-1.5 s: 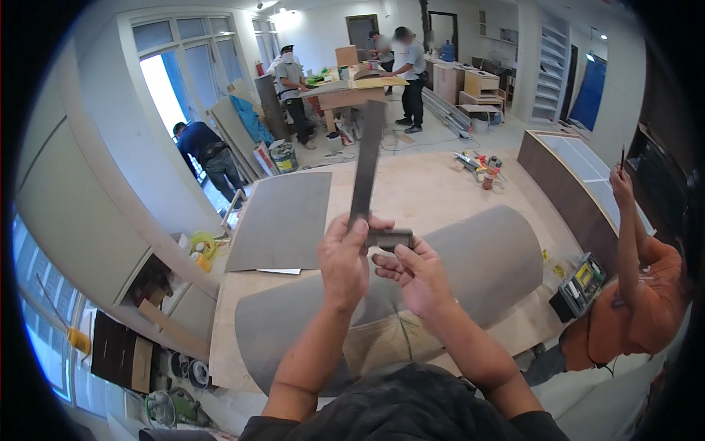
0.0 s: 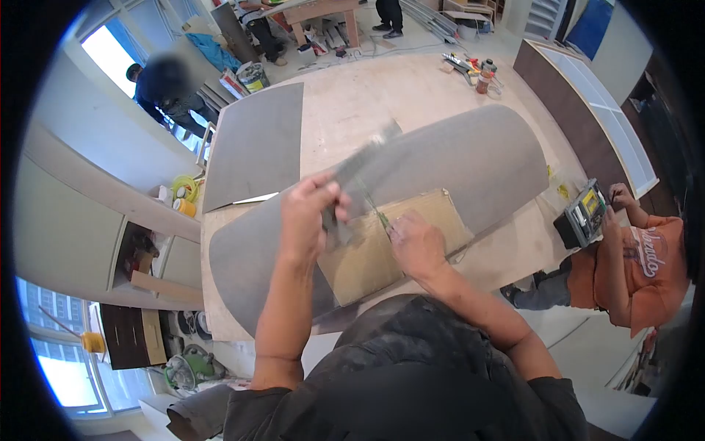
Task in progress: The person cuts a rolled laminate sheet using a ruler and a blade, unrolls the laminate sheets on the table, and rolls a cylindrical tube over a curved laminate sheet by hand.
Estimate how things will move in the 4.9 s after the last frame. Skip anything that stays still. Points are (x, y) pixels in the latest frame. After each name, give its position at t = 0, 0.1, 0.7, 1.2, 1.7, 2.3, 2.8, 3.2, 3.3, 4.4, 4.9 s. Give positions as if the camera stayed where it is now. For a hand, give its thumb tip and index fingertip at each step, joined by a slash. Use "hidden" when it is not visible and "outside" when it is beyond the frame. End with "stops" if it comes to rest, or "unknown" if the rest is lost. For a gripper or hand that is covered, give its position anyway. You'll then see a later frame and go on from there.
steel try square: (352, 171) (362, 203) (355, 223) (379, 213) (384, 203) (376, 200) (384, 180) (390, 183) (378, 201) (386, 188) (390, 183)
green binding strap: (383, 218) (384, 217) (379, 212) (387, 215) (389, 211) (386, 196) (387, 189) (391, 189) (391, 192) (395, 188) (398, 185)
left hand: (333, 185)/(336, 178) (340, 217)/(344, 210) (344, 242)/(349, 236) (369, 237)/(369, 218) (371, 226)/(371, 209) (365, 220)/(364, 206) (374, 203)/(374, 189) (376, 202)/(376, 189) (369, 218)/(368, 204) (376, 208)/(374, 192) (383, 207)/(382, 190)
right hand: (389, 234)/(394, 228) (387, 233)/(394, 228) (379, 217)/(388, 214) (389, 211)/(396, 221) (392, 205)/(401, 214) (388, 189)/(394, 198) (389, 180)/(394, 189) (393, 182)/(398, 191) (395, 180)/(400, 189) (398, 174)/(403, 183) (399, 173)/(405, 182)

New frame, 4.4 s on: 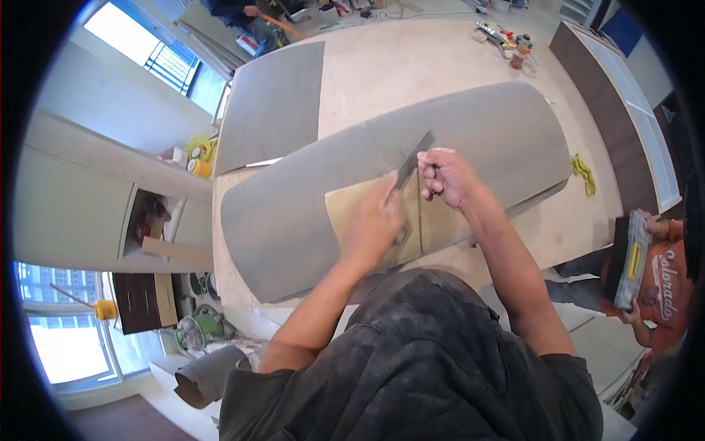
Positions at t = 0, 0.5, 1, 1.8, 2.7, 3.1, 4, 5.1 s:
steel try square: (408, 168) (413, 164) (411, 175) (349, 170) (625, 237) (630, 231) hidden hidden
green binding strap: (418, 166) (421, 164) (424, 167) hidden (404, 182) stops
left hand: (394, 190)/(393, 171) (402, 190)/(403, 171) (403, 202)/(403, 182) (345, 188)/(346, 169) (427, 220)/(418, 202) (432, 220)/(422, 204) (497, 247)/(493, 239) (258, 378)/(253, 373)
right hand: (422, 153)/(427, 163) (424, 152)/(429, 163) (430, 152)/(434, 164) (398, 190)/(402, 195) (606, 246)/(600, 252) (620, 233)/(613, 237) (568, 237)/(563, 238) (288, 362)/(291, 355)

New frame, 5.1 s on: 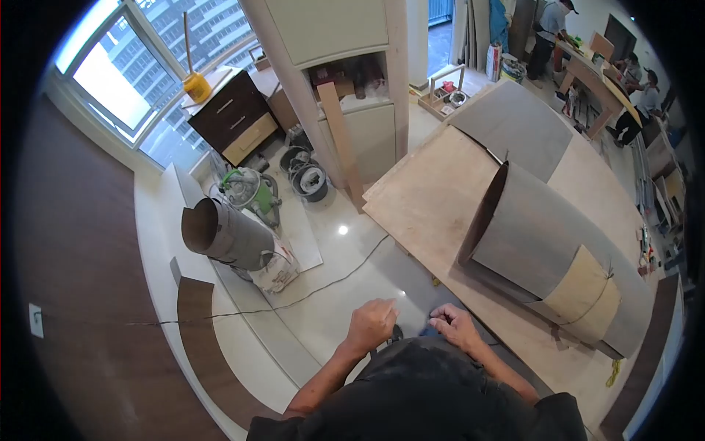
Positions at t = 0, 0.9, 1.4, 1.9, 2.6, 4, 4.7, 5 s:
dark metal scraper blade: hidden hidden hidden hidden (467, 146) (591, 184) (559, 186) (562, 188)
left hand: (398, 312)/(396, 302) (345, 121)/(342, 120) (370, 78)/(365, 79) (368, 76)/(365, 78) (465, 130)/(471, 137) (595, 173)/(594, 174) (559, 187)/(552, 192) (562, 193)/(552, 201)
right hand: (433, 321)/(434, 317) (410, 189)/(410, 193) (398, 175)/(396, 183) (390, 199)/(390, 206) (455, 313)/(453, 313) (595, 318)/(595, 327) (623, 319)/(626, 333) (622, 317)/(625, 335)

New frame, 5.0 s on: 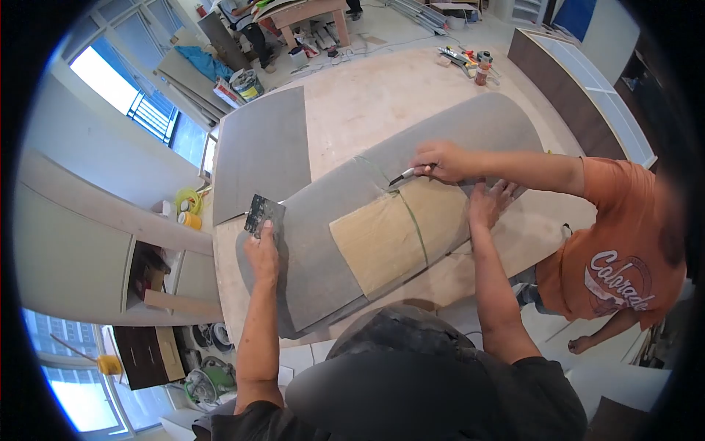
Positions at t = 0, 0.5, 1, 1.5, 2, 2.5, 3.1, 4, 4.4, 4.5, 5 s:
wood-grain laminate sheet with grey back: (388, 204) (382, 208) (384, 205) (370, 203) (377, 196) (390, 201) (401, 198) (376, 219) (369, 210) (369, 211) (374, 204)
brown cardboard piece: (401, 229) (401, 229) (401, 229) (401, 229) (401, 229) (401, 229) (401, 229) (374, 252) (367, 275) (378, 299) (416, 310)
dark metal scraper blade: (266, 217) (265, 218) (261, 215) (249, 204) (168, 283) (152, 283) (153, 267) hidden hidden hidden hidden
left hand: (268, 222)/(273, 236) (268, 224)/(273, 234) (268, 225)/(271, 235) (253, 216)/(261, 221) (166, 288)/(168, 285) (151, 286)/(152, 288) (155, 268)/(155, 267) (223, 280)/(231, 276) (267, 296)/(270, 287) (266, 297)/(267, 287) (249, 261)/(257, 253)
right hand: (484, 176)/(512, 175) (487, 182)/(509, 179) (488, 185)/(500, 176) (387, 197)/(397, 169) (397, 169)/(408, 146) (393, 160)/(413, 142) (401, 166)/(420, 148) (383, 174)/(397, 161) (390, 198)/(408, 202) (401, 214)/(415, 218) (488, 284)/(477, 283)

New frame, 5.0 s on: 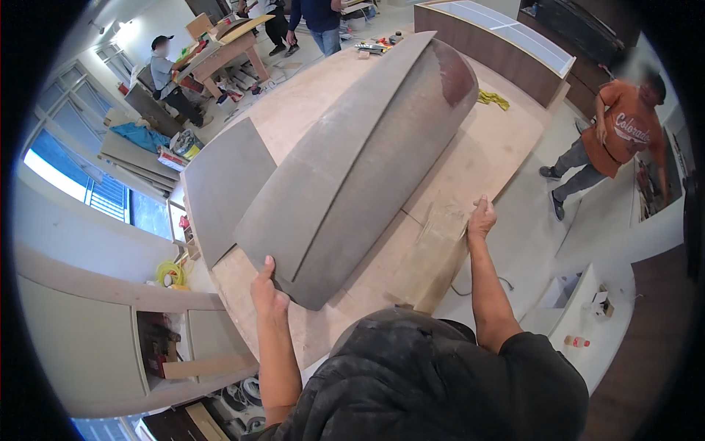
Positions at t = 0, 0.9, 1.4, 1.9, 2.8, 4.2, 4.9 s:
wood-grain laminate sheet with grey back: (358, 176) (340, 175) (318, 201) (316, 199) (321, 189) (346, 178) (301, 220)
brown cardboard piece: (435, 254) (548, 255) (141, 216) (181, 362) (202, 343) hidden hidden
left hand: (270, 257)/(273, 250) (255, 240)/(260, 235) (274, 260)/(276, 253) (286, 267)/(282, 257) (282, 265)/(286, 260) (239, 236)/(234, 232) (195, 192)/(192, 191)
right hand: (484, 195)/(475, 203) (629, 216)/(623, 207) unknown

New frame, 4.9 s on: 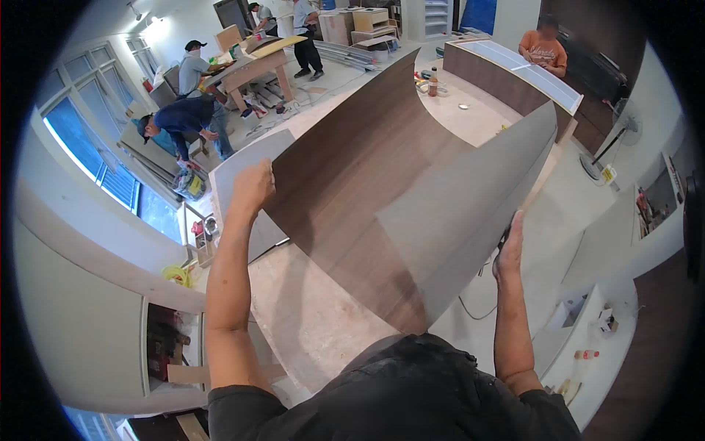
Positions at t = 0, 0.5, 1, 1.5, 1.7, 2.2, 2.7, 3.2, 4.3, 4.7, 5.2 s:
wood-grain laminate sheet with grey back: (391, 209) (376, 220) (414, 224) (399, 221) (399, 220) (403, 220) (428, 225) (424, 219) (402, 224) (383, 217) (373, 222)
left hand: (268, 174)/(264, 173) (229, 170)/(226, 170) (213, 198)/(211, 200) (219, 190)/(217, 192) (217, 195)/(214, 195) (254, 192)/(247, 174) (254, 206)/(248, 203) (266, 212)/(262, 211) (270, 243)/(269, 245) (266, 249)/(266, 250) (255, 231)/(251, 234)
right hand: (522, 214)/(509, 207) (545, 234)/(521, 227) (550, 254)/(531, 249) (548, 277)/(537, 276) (556, 273)/(545, 273) (548, 269)/(540, 261) (565, 292)/(559, 282) (539, 256)/(536, 243) (416, 219)/(461, 205) (426, 212)/(467, 195) (466, 224)/(501, 227)

